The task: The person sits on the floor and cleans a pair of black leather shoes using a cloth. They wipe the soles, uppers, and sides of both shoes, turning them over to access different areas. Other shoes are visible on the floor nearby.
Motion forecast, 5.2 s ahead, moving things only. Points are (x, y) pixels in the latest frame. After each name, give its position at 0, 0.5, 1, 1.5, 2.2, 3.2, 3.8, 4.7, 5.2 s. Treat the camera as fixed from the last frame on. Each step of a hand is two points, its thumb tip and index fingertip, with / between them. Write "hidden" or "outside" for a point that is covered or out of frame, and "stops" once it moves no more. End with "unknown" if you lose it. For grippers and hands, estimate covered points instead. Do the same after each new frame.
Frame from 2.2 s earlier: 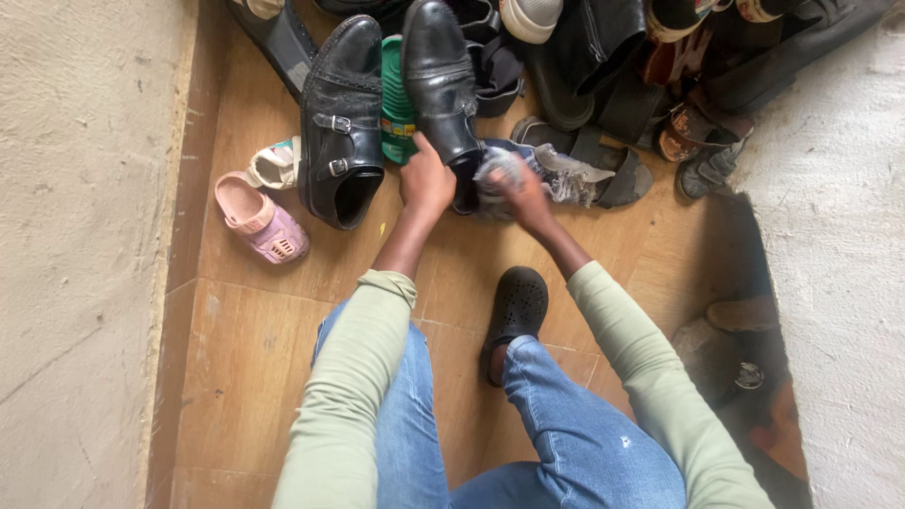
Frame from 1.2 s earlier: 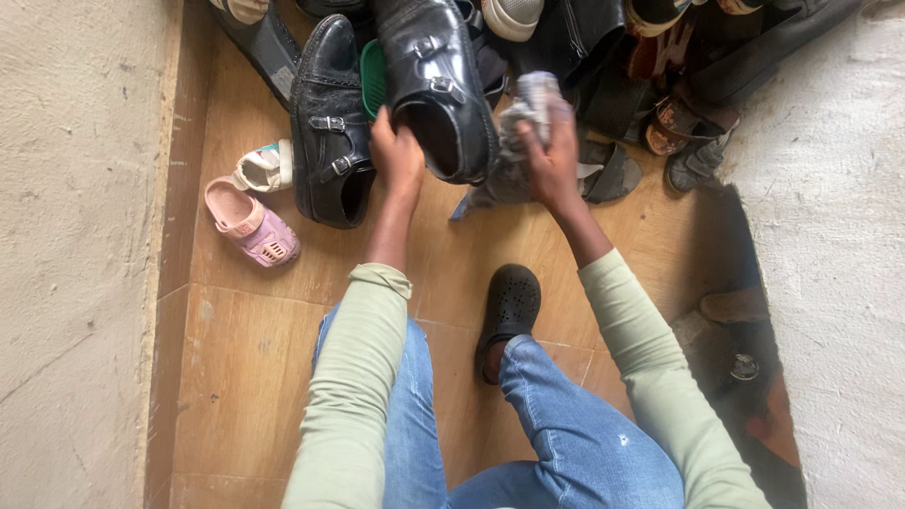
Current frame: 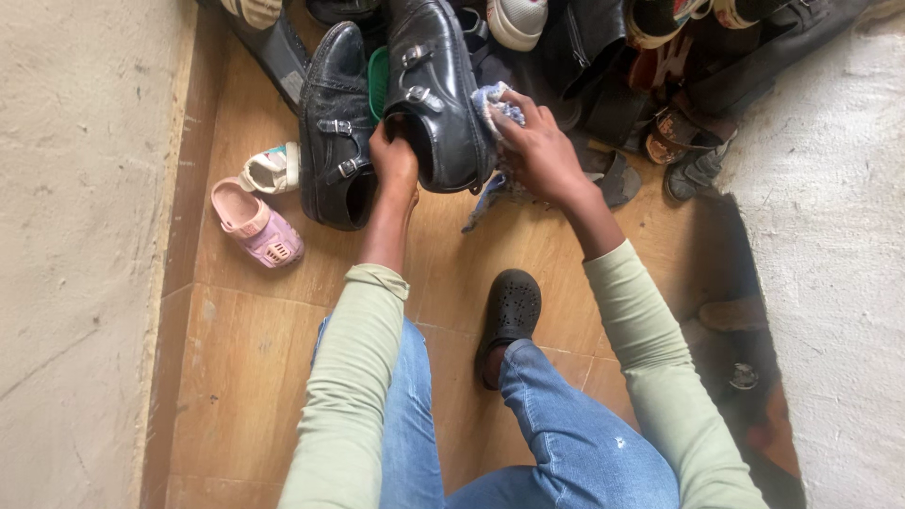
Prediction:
black leather double-buckle shoe: (433, 92) (462, 102) (509, 129) (462, 166) (454, 175) (480, 164) (475, 161) (468, 120) (436, 116)
frayed grey and blue cloth: (492, 127) (525, 183) (568, 151) (516, 173) (507, 225) (543, 141) (531, 168) (541, 152) (508, 154)
left hand: (400, 124)/(407, 107) (433, 141)/(442, 132) (495, 188)/(521, 212) (472, 204)/(459, 209) (474, 170)/(458, 173) (500, 150)/(480, 179) (500, 153)/(473, 184) (480, 131)/(478, 149) (446, 123)/(438, 167)
right hand: (502, 157)/(486, 111) (520, 205)/(515, 188) (541, 166)/(575, 119) (494, 156)/(509, 146) (492, 182)/(497, 171) (528, 129)/(539, 114) (512, 153)/(524, 142) (537, 150)/(553, 131) (492, 181)/(482, 149)

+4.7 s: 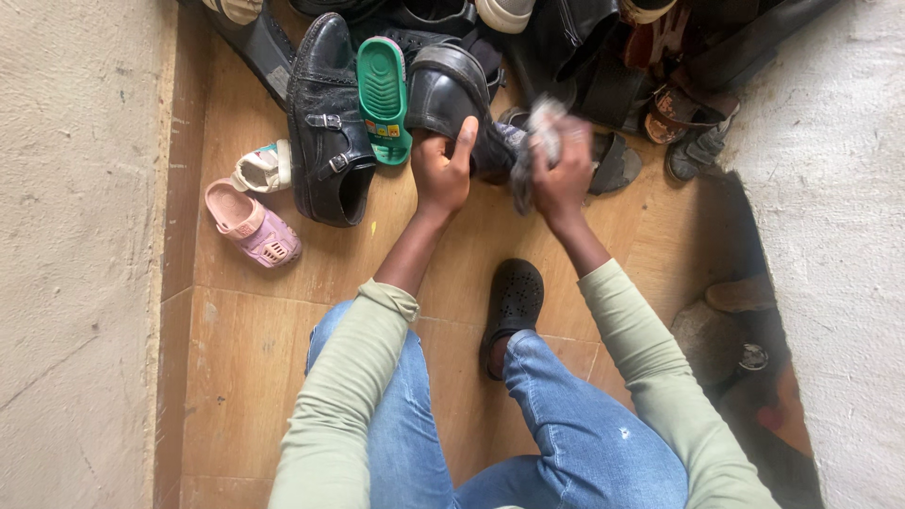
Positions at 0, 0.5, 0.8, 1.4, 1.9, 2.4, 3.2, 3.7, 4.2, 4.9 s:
black leather double-buckle shoe: (455, 110) (425, 110) (437, 89) (503, 96) (571, 89) (494, 134) (485, 104) (452, 139) stops
black leather double-buckle shoe: (330, 120) (330, 120) (330, 120) (330, 120) (330, 120) (330, 120) (330, 120) (330, 120) (342, 109) (324, 63)
frayed grey and blue cloth: (537, 141) (504, 145) (581, 131) (501, 176) (562, 162) (670, 140) (609, 131) (652, 93) (501, 111) (606, 108)
left hand: (473, 122)/(472, 140) (438, 115)/(432, 160) (370, 95)/(401, 103) (395, 116)/(424, 115) (431, 110)/(464, 106) (396, 109)/(466, 105) (439, 148)/(451, 150) (441, 154)/(422, 172) (396, 126)/(411, 152) (329, 96)/(340, 94)
right hand: (533, 139)/(548, 119) (488, 172)/(477, 140) (580, 140)/(579, 105) (504, 191)/(484, 176) (546, 142)/(589, 108) (727, 147)/(759, 125) (609, 129)/(615, 121) (711, 85)/(728, 72) (516, 92)/(528, 82) (655, 87)/(662, 81)

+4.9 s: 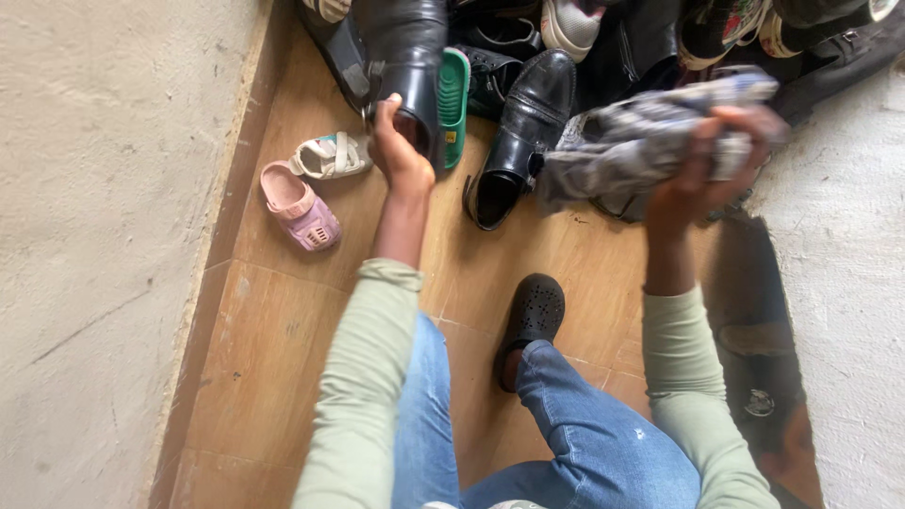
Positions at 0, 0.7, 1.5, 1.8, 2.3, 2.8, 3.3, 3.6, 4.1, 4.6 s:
black leather double-buckle shoe: (404, 68) (523, 75) (473, 62) (484, 81) (483, 132) (494, 125) (495, 123) (500, 76) (514, 80) (537, 78)
frayed grey and blue cloth: (658, 139) (633, 144) (730, 133) (744, 131) (554, 76) (583, 94) (576, 118) (613, 120) (539, 146) (526, 158)
left hand: (393, 100)/(400, 101) (441, 93)/(470, 90) (372, 83)/(407, 54) (480, 107)/(500, 99) (534, 168)/(543, 154) (535, 158)/(539, 155) (521, 157)/(532, 150) (428, 96)/(488, 76) (424, 95)/(481, 74) (434, 98)/(467, 81)
right hand: (708, 124)/(714, 120) (643, 131)/(687, 103) (825, 137)/(863, 136) (803, 127)/(836, 138) (524, 116)/(535, 73) (559, 104)/(571, 81) (571, 118)/(579, 96) (636, 101)/(646, 81) (531, 134)/(542, 109) (507, 192)/(535, 149)

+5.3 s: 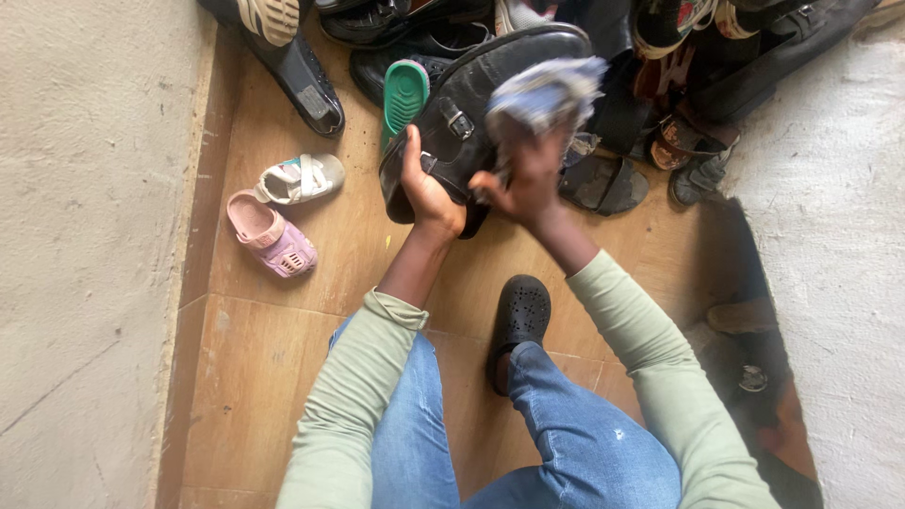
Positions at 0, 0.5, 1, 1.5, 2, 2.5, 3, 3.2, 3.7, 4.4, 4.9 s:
black leather double-buckle shoe: (474, 120) (469, 112) (463, 149) (499, 115) (537, 103) (544, 96) (471, 110) (497, 124) (488, 114) (420, 94) (484, 110)
frayed grey and blue cloth: (544, 102) (614, 100) (562, 113) (528, 174) (556, 166) (554, 172) (516, 132) (594, 53) (550, 115) (510, 168) (536, 102)
left hand: (406, 130)/(437, 109) (392, 130)/(431, 106) (419, 136)/(447, 122) (412, 138)/(458, 114) (492, 150)/(498, 146) (517, 216)/(457, 102) (459, 173)/(440, 104) (476, 186)/(471, 118) (472, 178)/(445, 116) (444, 161)/(403, 131) (471, 181)/(463, 130)
right hand: (487, 166)/(508, 112) (631, 101)/(634, 82) (573, 90)/(571, 85) (536, 149)/(535, 117) (570, 112)/(567, 94) (577, 106)/(563, 93) (505, 150)/(517, 117) (571, 76)/(608, 37) (530, 118)/(549, 107) (483, 201)/(489, 180) (513, 130)/(522, 105)

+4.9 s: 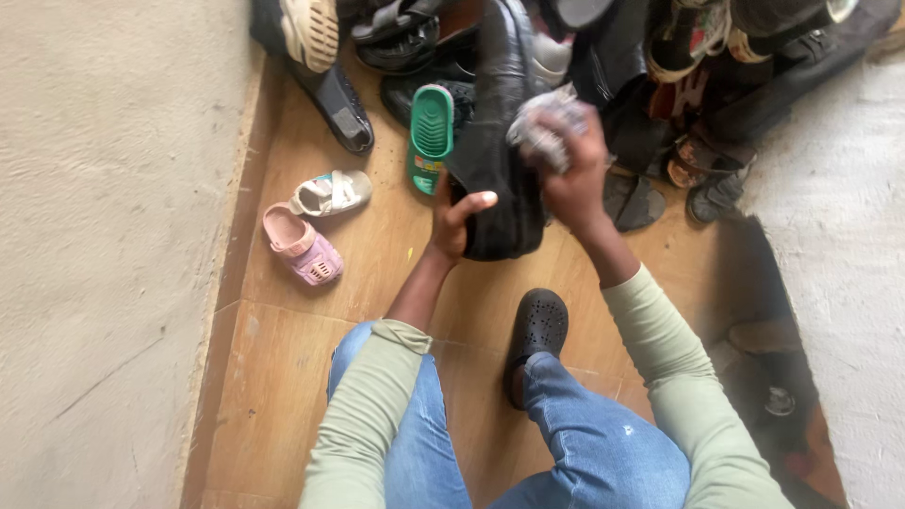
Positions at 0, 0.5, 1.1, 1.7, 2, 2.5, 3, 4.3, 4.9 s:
black leather double-buckle shoe: (498, 134) (486, 129) (458, 102) (469, 111) (465, 115) (453, 133) (478, 103) (463, 127) (499, 158)
frayed grey and blue cloth: (546, 127) (534, 159) (524, 181) (531, 186) (537, 174) (546, 209) (532, 162) (546, 139) (541, 138)
left hand: (486, 198)/(478, 152) (477, 195)/(465, 146) (460, 159)/(435, 112) (479, 163)/(447, 129) (470, 160)/(448, 133) (447, 154)/(458, 144) (479, 175)/(452, 134) (482, 181)/(442, 115) (511, 214)/(468, 141)
right hand: (525, 152)/(533, 129) (524, 182)/(519, 159) (511, 218)/(502, 190) (523, 223)/(518, 197) (528, 188)/(528, 152) (542, 224)/(532, 201) (500, 200)/(529, 113) (529, 171)/(539, 151) (515, 168)/(518, 149)

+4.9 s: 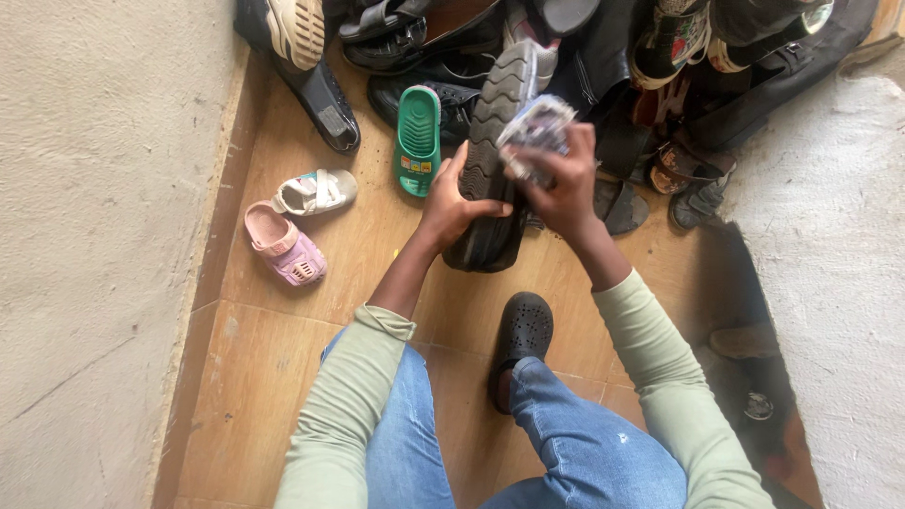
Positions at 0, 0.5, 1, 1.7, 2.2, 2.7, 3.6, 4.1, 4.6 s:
black leather double-buckle shoe: (495, 156) (512, 163) (491, 139) (485, 159) (498, 165) (496, 161) (500, 175) (499, 166) (504, 176)
frayed grey and blue cloth: (537, 136) (599, 84) (523, 136) (529, 157) (555, 137) (556, 112) (540, 144) (542, 159) (557, 145)
left hand: (506, 212)/(463, 139) (498, 237)/(489, 143) (485, 214)/(464, 122) (466, 161)/(498, 173) (491, 176)/(500, 141) (521, 199)/(477, 138) (528, 198)/(497, 164) (521, 206)/(477, 146) (522, 207)/(491, 156)
right hand: (511, 165)/(514, 147) (574, 107)/(574, 96) (515, 160)/(502, 151) (515, 180)/(521, 165) (534, 168)/(540, 134) (540, 133)/(535, 124) (564, 151)/(544, 154) (523, 177)/(526, 165) (563, 138)/(567, 134)

